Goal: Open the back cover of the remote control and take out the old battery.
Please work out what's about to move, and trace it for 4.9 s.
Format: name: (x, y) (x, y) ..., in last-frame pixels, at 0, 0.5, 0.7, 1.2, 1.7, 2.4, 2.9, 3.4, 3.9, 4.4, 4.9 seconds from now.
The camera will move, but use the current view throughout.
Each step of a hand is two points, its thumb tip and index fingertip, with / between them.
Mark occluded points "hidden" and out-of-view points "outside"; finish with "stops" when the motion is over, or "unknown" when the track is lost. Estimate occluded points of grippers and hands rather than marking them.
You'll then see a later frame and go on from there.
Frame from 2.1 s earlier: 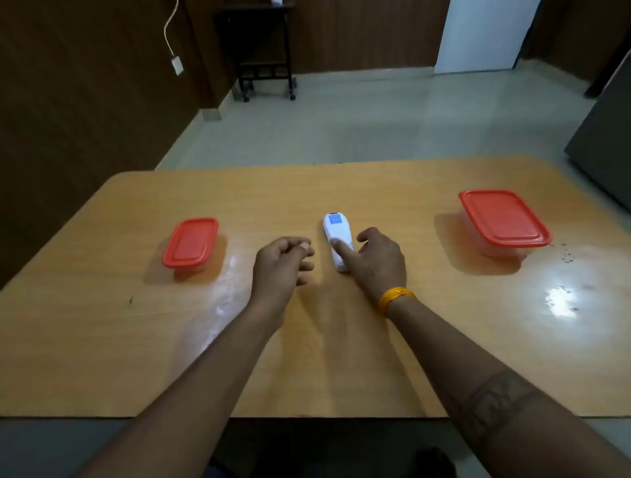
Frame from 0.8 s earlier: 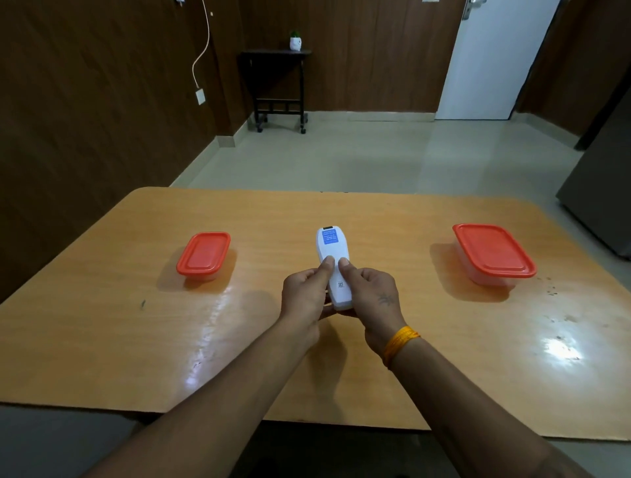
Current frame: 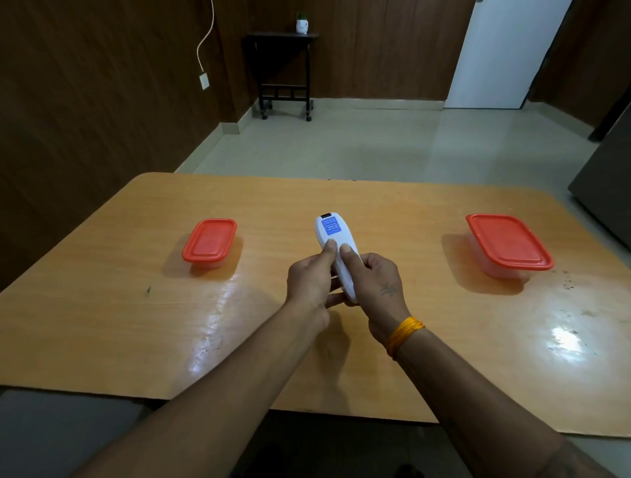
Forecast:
white remote control: (338, 253) (337, 253) (332, 254) (319, 252) (324, 262) (326, 263) (334, 279) (323, 272) (328, 279) (320, 276) (322, 273)
white battery cover: (346, 280) (346, 280) (341, 279) (346, 266) (379, 266) (385, 278) stops
red battery: hidden hidden hidden hidden (339, 275) (338, 279) (342, 290) (329, 288) (329, 293) (325, 288) (367, 308)
red battery: hidden hidden hidden hidden (333, 277) (333, 281) (337, 291) (324, 288) (325, 294) (322, 289) (321, 285)
left hand: (334, 244)/(342, 253) (332, 241)/(338, 249) (329, 244)/(332, 249) (323, 248)/(325, 251) (321, 251)/(320, 253) (327, 256)/(322, 255) (336, 269)/(331, 270) (325, 259)/(320, 259) (330, 267)/(326, 265) (323, 265)/(319, 266) (321, 272)/(322, 267)
right hand: (342, 244)/(340, 269) (345, 251)/(339, 265) (344, 251)/(354, 256) (334, 268)/(349, 255) (370, 268)/(386, 266) (348, 272)/(354, 262) (346, 286)/(347, 276) (331, 298)/(330, 287) (330, 299)/(332, 299) (331, 300)/(327, 297) (356, 274)/(344, 274)

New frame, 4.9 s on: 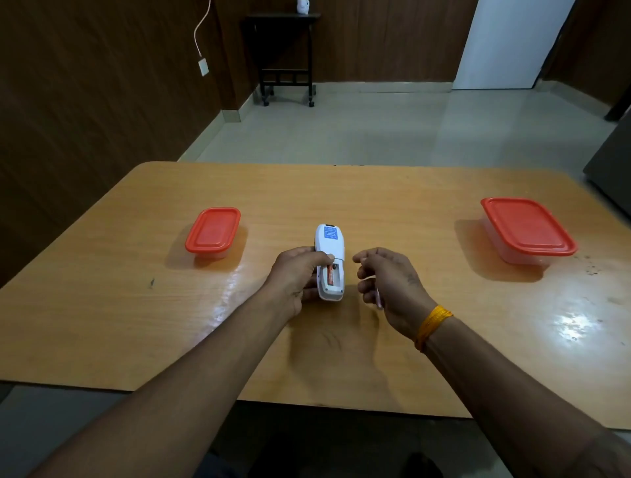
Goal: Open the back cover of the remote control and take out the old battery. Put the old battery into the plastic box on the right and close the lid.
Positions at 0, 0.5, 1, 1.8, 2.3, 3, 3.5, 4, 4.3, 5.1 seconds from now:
white remote control: (330, 262) (333, 265) (340, 260) (334, 278) (337, 282) (351, 281) stops
red battery: (379, 298) hidden hidden hidden hidden (439, 314) (449, 311) (458, 308) (460, 309) (464, 309)
red battery: (329, 275) (324, 288) hidden hidden (315, 288) (401, 301) (440, 298) (448, 304) (449, 304) (452, 313)
left hand: (330, 261)/(331, 256) (324, 271)/(333, 262) (338, 264)/(328, 249) (315, 287)/(320, 286) (312, 278)/(318, 274) (399, 288)/(402, 285) (450, 299)/(441, 292) (440, 309)/(436, 294) (446, 302)/(438, 290) (478, 251)/(478, 251)
right hand: (366, 262)/(354, 262) (336, 255)/(345, 275) (345, 250)/(344, 274) (337, 262)/(347, 282) (344, 264)/(351, 280) (439, 298)/(422, 281) (456, 295)/(452, 280) (467, 301)/(463, 298) (465, 298)/(464, 299) (540, 264)/(535, 256)

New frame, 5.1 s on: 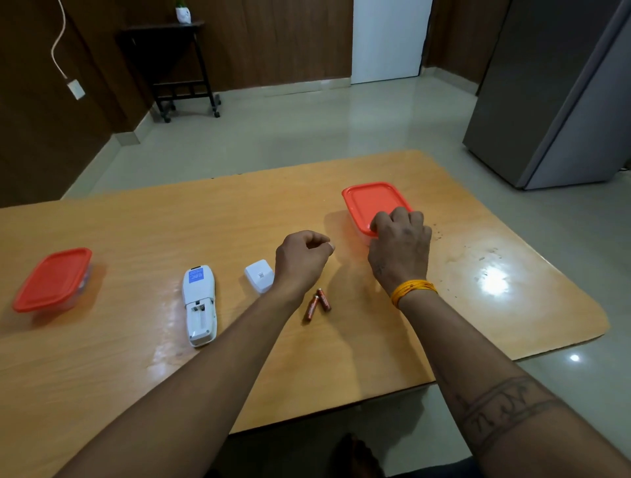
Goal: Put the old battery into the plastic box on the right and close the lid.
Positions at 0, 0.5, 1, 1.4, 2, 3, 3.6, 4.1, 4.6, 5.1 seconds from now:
red battery: (323, 301) (323, 301) (323, 301) (323, 301) (323, 301) (323, 301) (323, 301) (323, 301) (324, 299) (320, 263)
red battery: (312, 309) (312, 309) (312, 309) (312, 309) (312, 309) (312, 309) (312, 309) (312, 309) (313, 309) (310, 268)
large clear plastic box: (370, 229) (324, 221) (279, 240) (277, 244) (279, 245) (296, 249) (305, 233) (319, 235) (311, 241) (311, 241)
large red lid: (376, 205) (326, 205) (280, 222) (285, 229) (274, 214) (331, 198) (381, 267) (385, 273) (396, 269) (396, 269)
left hand: (329, 242)/(330, 241) (312, 218)/(276, 202) (269, 237)/(260, 232) (307, 257)/(264, 213) (309, 254)/(268, 211) (259, 228)/(271, 235) (286, 228)/(271, 231) (303, 238)/(272, 225) (315, 297)/(304, 295) (308, 275)/(298, 282)
right hand: (387, 241)/(382, 235) (359, 233)/(360, 224) (334, 239)/(327, 225) (273, 245)/(283, 225) (297, 214)/(298, 221) (358, 202)/(356, 208) (408, 247)/(404, 255) (397, 253)/(414, 248) (322, 289)/(329, 282) (318, 263)/(334, 275)

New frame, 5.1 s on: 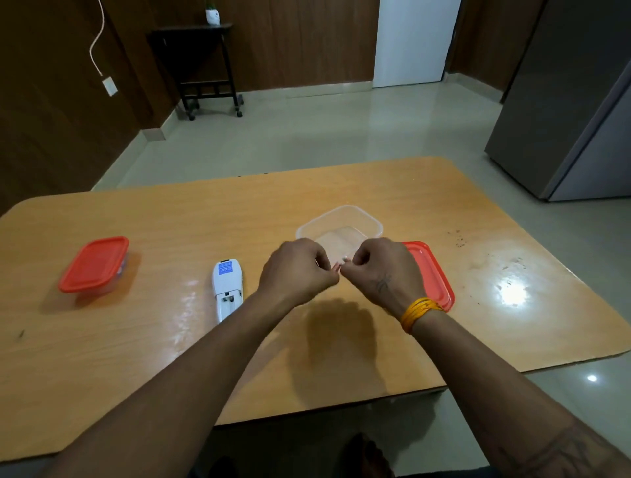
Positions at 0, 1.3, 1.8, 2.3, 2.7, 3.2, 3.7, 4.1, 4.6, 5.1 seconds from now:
red battery: (346, 262) (362, 240) (362, 240) (362, 240) hidden hidden hidden hidden hidden hidden
large clear plastic box: (339, 233) (339, 233) (339, 233) (339, 233) (339, 233) (334, 254) (343, 263) (341, 253) (339, 250) (353, 266)
large red lid: (427, 274) (408, 273) (426, 273) (354, 229) (345, 222) (341, 232) (348, 241) (343, 234) (342, 228) (354, 252)
left hand: (334, 273)/(324, 279) (401, 272)/(386, 262) (407, 266)/(394, 259) (330, 200)/(338, 226) (311, 217)/(312, 211) (304, 223)/(310, 218) (309, 242)/(317, 246) (320, 205)/(306, 230) (321, 201)/(321, 235) (331, 208)/(340, 244)
right hand: (345, 263)/(359, 275) (412, 270)/(437, 259) (443, 261)/(451, 264) (388, 232)/(378, 223) (381, 220)/(392, 224) (361, 233)/(377, 230) (370, 228)/(378, 232) (372, 223)/(368, 227) (365, 214)/(356, 241) (386, 210)/(366, 244)

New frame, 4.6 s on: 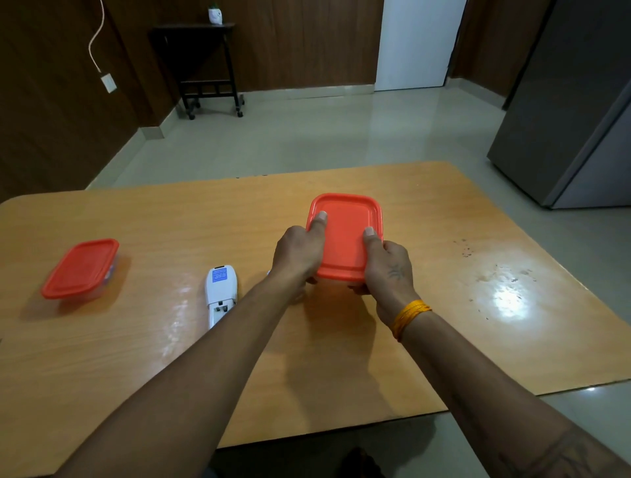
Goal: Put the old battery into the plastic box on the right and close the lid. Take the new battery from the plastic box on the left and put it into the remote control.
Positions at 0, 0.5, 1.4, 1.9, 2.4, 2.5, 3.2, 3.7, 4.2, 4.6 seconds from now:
large clear plastic box: (342, 261) (356, 278) (333, 268) (349, 264) (403, 219) (415, 207) (438, 176) stops
large red lid: (344, 237) (358, 262) (333, 249) (349, 239) (400, 200) (412, 189) (438, 161) stops
left hand: (322, 207)/(322, 243) (334, 215)/(342, 252) (303, 195)/(317, 234) (314, 248)/(315, 256) (383, 211)/(381, 204) (394, 200)/(395, 191) (430, 171)/(427, 164) (430, 160)/(427, 154) (323, 197)/(334, 200) (147, 272)/(161, 271)
right hand: (369, 222)/(358, 250) (392, 218)/(369, 253) (364, 224)/(353, 252) (382, 230)/(383, 240) (435, 197)/(436, 204) (448, 190)/(447, 193) (473, 165)/(469, 162) (473, 158)/(468, 160) (374, 206)/(363, 215) (224, 278)/(217, 288)

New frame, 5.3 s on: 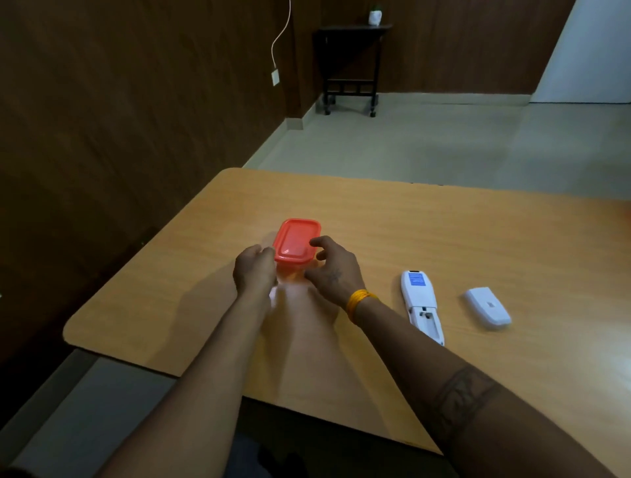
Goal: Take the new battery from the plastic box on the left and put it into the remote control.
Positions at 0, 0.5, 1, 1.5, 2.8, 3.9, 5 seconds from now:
small clear plastic box: (295, 265) (316, 269) (324, 286) (320, 263) (326, 271) (320, 290) (302, 285)
small red lid: (297, 240) (316, 247) (328, 265) (324, 253) (325, 249) (348, 244) (333, 277)
left hand: (269, 256)/(275, 261) (285, 243)/(297, 255) (296, 248)/(338, 263) (282, 247)/(324, 260) (306, 241)/(326, 262) (292, 277)/(294, 287) (277, 272)/(270, 268)
right hand: (308, 270)/(310, 242) (339, 256)/(337, 266) (341, 277)/(341, 272) (328, 267)/(328, 258) (346, 262)/(339, 260) (357, 251)/(362, 261) (327, 262)/(327, 254)

